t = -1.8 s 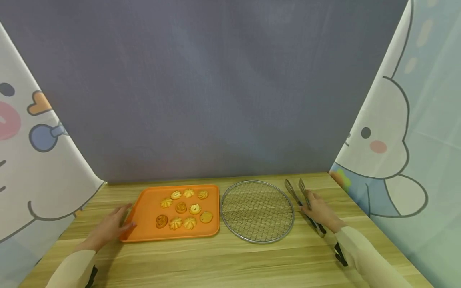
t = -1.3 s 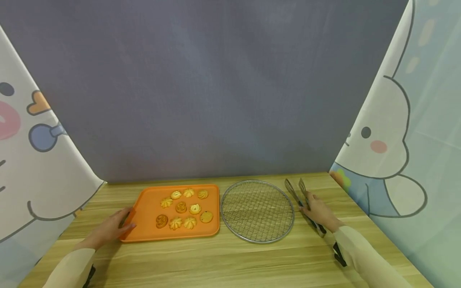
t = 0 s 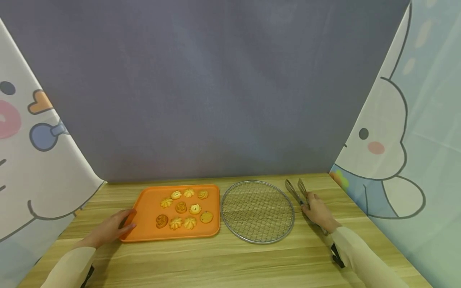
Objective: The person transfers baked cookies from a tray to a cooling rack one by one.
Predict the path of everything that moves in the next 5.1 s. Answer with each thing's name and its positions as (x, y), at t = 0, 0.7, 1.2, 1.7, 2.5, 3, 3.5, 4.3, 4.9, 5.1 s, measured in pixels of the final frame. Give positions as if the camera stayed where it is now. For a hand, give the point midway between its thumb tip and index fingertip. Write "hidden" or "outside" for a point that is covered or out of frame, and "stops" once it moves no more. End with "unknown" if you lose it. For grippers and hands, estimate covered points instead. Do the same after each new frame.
metal tongs: (305, 206) (305, 195) (296, 193) (283, 194) (255, 200) (243, 206) (234, 211) stops
right hand: (308, 205) (309, 196) (299, 194) (284, 196) (255, 203) (241, 210) (234, 217) (230, 220) stops

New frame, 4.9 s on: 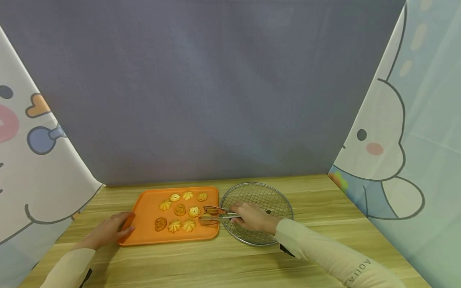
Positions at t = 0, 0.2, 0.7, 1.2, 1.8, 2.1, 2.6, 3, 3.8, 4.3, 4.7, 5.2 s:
metal tongs: (230, 215) (230, 215) (231, 212) (238, 206) (251, 200) (256, 198) (259, 200) (258, 200) (253, 198) (244, 197) (235, 197) (227, 198)
flat round golden cookie: (205, 218) (205, 217) (207, 214) (213, 206) (228, 197) (234, 195) (236, 196) (235, 197) (235, 198) (235, 198) (235, 198) hidden
right hand: (229, 222) (229, 222) (230, 218) (237, 211) (250, 204) (254, 203) (258, 204) (258, 204) (252, 201) (242, 201) (233, 200) (224, 201)

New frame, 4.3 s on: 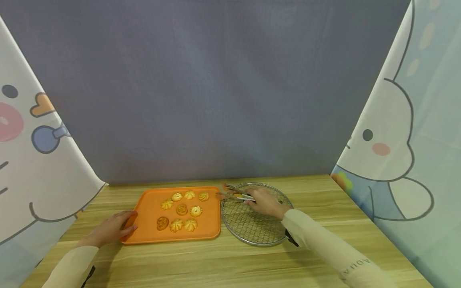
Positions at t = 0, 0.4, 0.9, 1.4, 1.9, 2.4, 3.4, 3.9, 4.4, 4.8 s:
metal tongs: (246, 197) (237, 197) (229, 198) (225, 197) stops
right hand: (244, 201) (234, 200) (226, 201) (222, 201) (220, 200) stops

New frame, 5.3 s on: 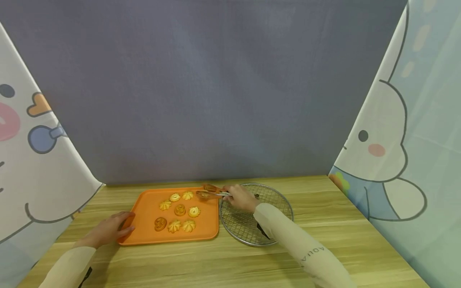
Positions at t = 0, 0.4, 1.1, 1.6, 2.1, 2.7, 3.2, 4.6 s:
metal tongs: (225, 194) (233, 194) (250, 194) (263, 193) (271, 195) (271, 197) (271, 195) (242, 203)
ridged golden cookie: (205, 193) (211, 192) (229, 191) (241, 189) (248, 189) stops
right hand: (221, 199) (228, 199) (247, 198) (262, 197) (269, 198) (270, 200) (269, 198) (239, 207)

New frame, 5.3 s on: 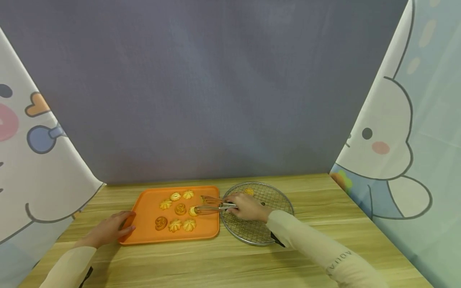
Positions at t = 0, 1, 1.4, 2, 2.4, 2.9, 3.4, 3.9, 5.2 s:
metal tongs: (227, 206) (219, 208) (219, 208) (218, 207) (218, 207) (220, 205) (228, 201) (238, 198) (273, 194)
pale swirl cookie with dark dot: (194, 210) (194, 210) (194, 210) (194, 209) (195, 209) (197, 206) (205, 200) (215, 198) (250, 189)
right hand: (223, 210) (215, 213) (214, 213) (213, 213) (213, 213) (215, 209) (224, 205) (235, 202) (271, 197)

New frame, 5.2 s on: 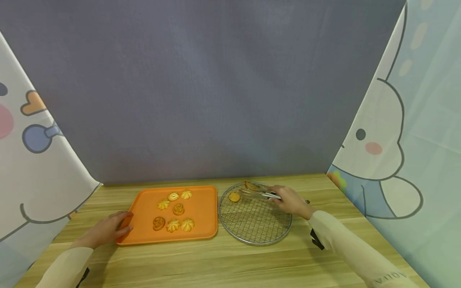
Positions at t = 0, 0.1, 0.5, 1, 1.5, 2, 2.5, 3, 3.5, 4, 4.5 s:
metal tongs: (271, 194) (273, 194) (282, 194) (284, 196) (284, 197) (284, 196) (275, 196) (262, 201) (243, 210) (227, 215) (218, 217)
pale swirl cookie with dark dot: (249, 189) (251, 189) (258, 188) (261, 190) stops
right hand: (269, 197) (271, 198) (280, 198) (283, 199) (283, 201) (283, 199) (274, 199) (259, 205) (240, 214) (223, 222) (215, 223)

